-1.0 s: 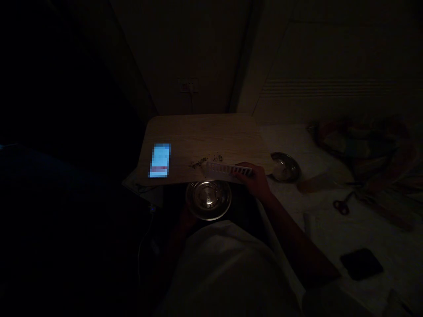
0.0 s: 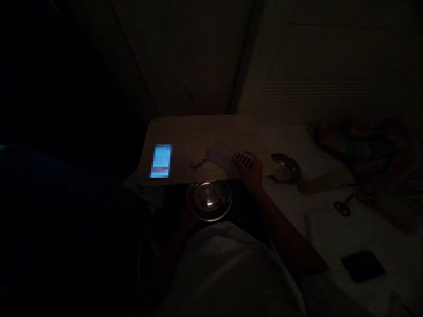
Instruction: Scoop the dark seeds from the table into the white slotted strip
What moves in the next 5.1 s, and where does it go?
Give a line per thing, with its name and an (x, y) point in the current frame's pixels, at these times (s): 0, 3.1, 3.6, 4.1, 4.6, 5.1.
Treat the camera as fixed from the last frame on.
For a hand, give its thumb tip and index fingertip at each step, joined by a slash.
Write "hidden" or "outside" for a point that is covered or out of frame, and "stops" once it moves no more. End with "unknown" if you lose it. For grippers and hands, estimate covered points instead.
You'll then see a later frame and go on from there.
white slotted strip: (229, 158) (217, 151) (214, 170) (224, 169) (222, 171) (221, 172)
left hand: (193, 197)/(198, 192) (197, 202)/(193, 189) (198, 204)/(190, 190) (186, 195)/(193, 189) (180, 197)/(192, 190) (175, 200)/(192, 190)
right hand: (236, 159)/(237, 157) (224, 152)/(225, 147) (223, 169)/(224, 165) (234, 166)/(235, 163) (230, 168)/(231, 165) (230, 169)/(229, 166)

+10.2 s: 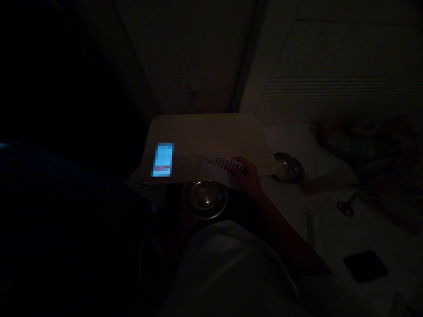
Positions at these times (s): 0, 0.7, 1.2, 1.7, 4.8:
white slotted strip: (221, 169) (218, 170) (219, 172) (216, 172) (219, 161)

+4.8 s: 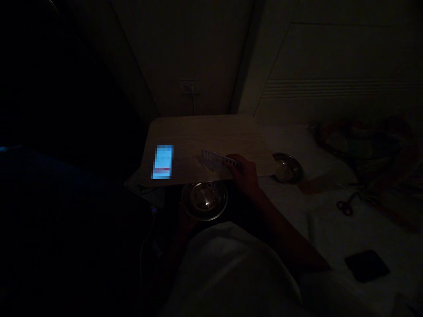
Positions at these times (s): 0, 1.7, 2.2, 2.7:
white slotted strip: (219, 162) (200, 172) (196, 187) (227, 165)
round steel bowl: (205, 200) (196, 202) (193, 201) (201, 200)
left hand: (180, 200)/(187, 192) (169, 203)/(182, 192) (167, 203)/(179, 191) (179, 199)/(188, 192)
right hand: (228, 164)/(224, 159) (207, 170)/(201, 168) (211, 184)/(202, 185) (236, 167)/(233, 163)

